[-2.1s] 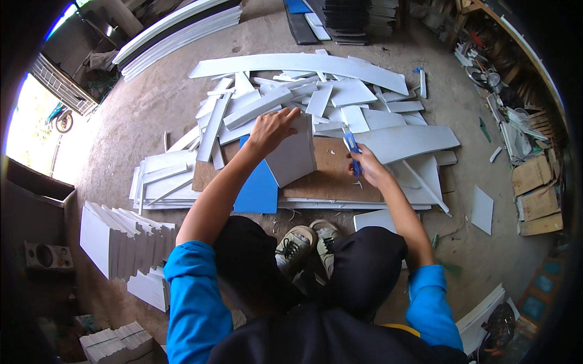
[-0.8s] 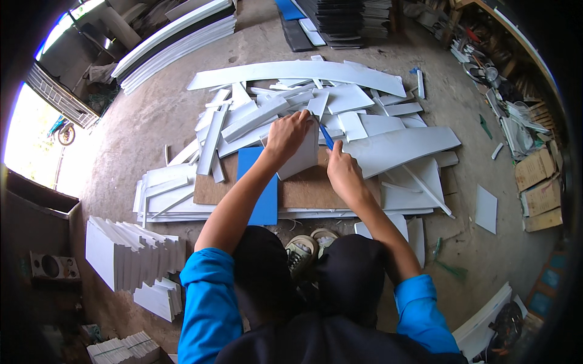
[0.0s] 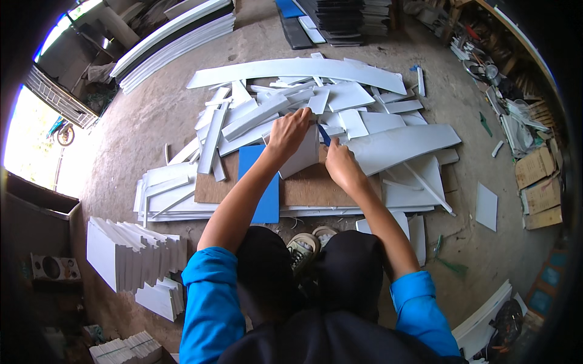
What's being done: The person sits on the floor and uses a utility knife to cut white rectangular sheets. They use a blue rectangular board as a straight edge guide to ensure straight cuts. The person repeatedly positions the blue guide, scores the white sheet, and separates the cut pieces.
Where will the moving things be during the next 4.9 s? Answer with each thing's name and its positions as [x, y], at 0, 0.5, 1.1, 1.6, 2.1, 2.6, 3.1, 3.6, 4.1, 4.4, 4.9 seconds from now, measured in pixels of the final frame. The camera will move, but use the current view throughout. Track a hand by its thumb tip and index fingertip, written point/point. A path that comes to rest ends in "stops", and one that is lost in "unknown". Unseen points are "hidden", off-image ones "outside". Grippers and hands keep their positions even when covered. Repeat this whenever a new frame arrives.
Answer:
blue utility knife: [324, 136] [323, 152] [325, 170] [332, 173] hidden hidden hidden hidden [336, 182] stops
white rectangular panel: [300, 150] [301, 144] [300, 141] [282, 137] [197, 137] [107, 205] [151, 326] [151, 303] stops
left hand: [311, 124]/[305, 115] [313, 130]/[307, 114] [313, 130]/[307, 117] [271, 115]/[259, 107] [170, 193]/[170, 180] [151, 251]/[129, 238] [188, 334]/[180, 334] [177, 313]/[173, 315] [200, 274]/[190, 265] [251, 210]/[251, 198] [282, 213]/[284, 204]
right hand: [331, 150]/[336, 147] [326, 162]/[330, 161] [323, 180]/[328, 180] [334, 181]/[340, 179] [275, 143]/[271, 149] [166, 214]/[160, 193] [178, 306]/[173, 300] [180, 289]/[166, 281] [226, 246]/[223, 242] [300, 160]/[298, 153] [351, 189]/[348, 184]

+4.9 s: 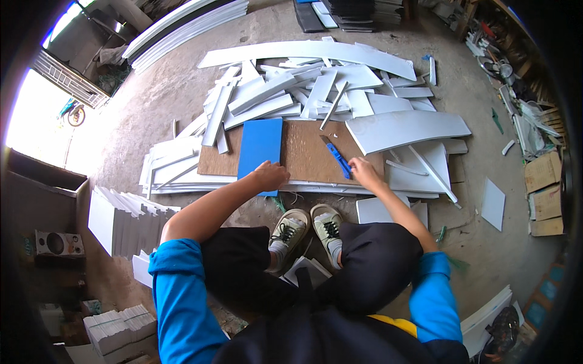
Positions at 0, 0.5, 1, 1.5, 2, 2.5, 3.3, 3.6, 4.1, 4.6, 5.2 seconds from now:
blue utility knife: [338, 157] [340, 156] [408, 189] [394, 160] [360, 143] [356, 149] [360, 142] [368, 143] stops
blue rectangular guide board: [261, 153] [261, 153] [261, 153] [261, 153] [261, 153] [260, 157] [308, 160] [318, 157] stops
long white sheet: [409, 128] [409, 128] [398, 124] [372, 162] [353, 154] [333, 152] [386, 156] [388, 157] [395, 154] [400, 156] [400, 156]
left hand: [281, 187]/[284, 179] [298, 151]/[299, 145] [371, 150]/[357, 138] [296, 183]/[289, 162] [266, 166]/[262, 151] [246, 175]/[238, 182] [274, 130]/[272, 132] [281, 165]/[276, 153] [285, 168]/[278, 153] [284, 167]/[279, 149] [286, 178]/[278, 167]
right hand: [353, 168]/[351, 164] [349, 172]/[346, 156] [406, 207]/[413, 193] [394, 175]/[402, 161] [365, 160]/[370, 143] [302, 168]/[297, 149] [353, 153]/[365, 145] [364, 153]/[375, 144] [359, 160]/[373, 141] stops

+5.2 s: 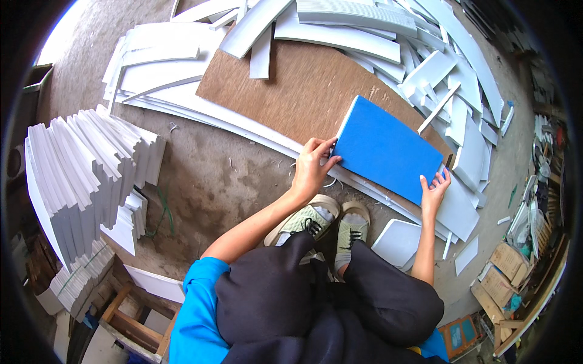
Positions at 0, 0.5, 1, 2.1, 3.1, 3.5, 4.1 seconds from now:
blue utility knife: [443, 169] [442, 169] [441, 169] [440, 179] [443, 196] [434, 192] [432, 171]
blue rectangular guide board: [387, 149] [387, 149] [386, 148] [377, 146] [374, 150] stops
left hand: [338, 159]/[335, 138] [335, 159]/[336, 129] [345, 140]/[343, 104] [426, 157]/[428, 142] [423, 153]/[426, 143] [428, 152]/[424, 143] [429, 150]/[422, 143]
right hand: [422, 177]/[446, 169] [420, 176]/[445, 168] [417, 174]/[440, 164] [424, 184]/[440, 180] [441, 191]/[427, 193] [429, 188]/[421, 191] [421, 178]/[427, 175]

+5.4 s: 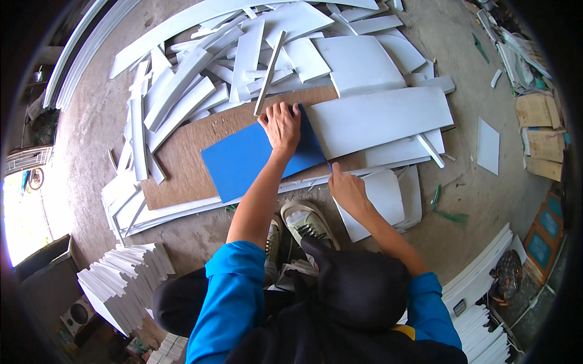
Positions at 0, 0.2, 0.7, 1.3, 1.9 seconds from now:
blue utility knife: [331, 168] [331, 154] [306, 111] [331, 171] [310, 111]
right hand: [332, 177]/[339, 174] [330, 154]/[336, 151] [307, 119]/[313, 114] [331, 177]/[336, 174] [311, 118]/[318, 116]

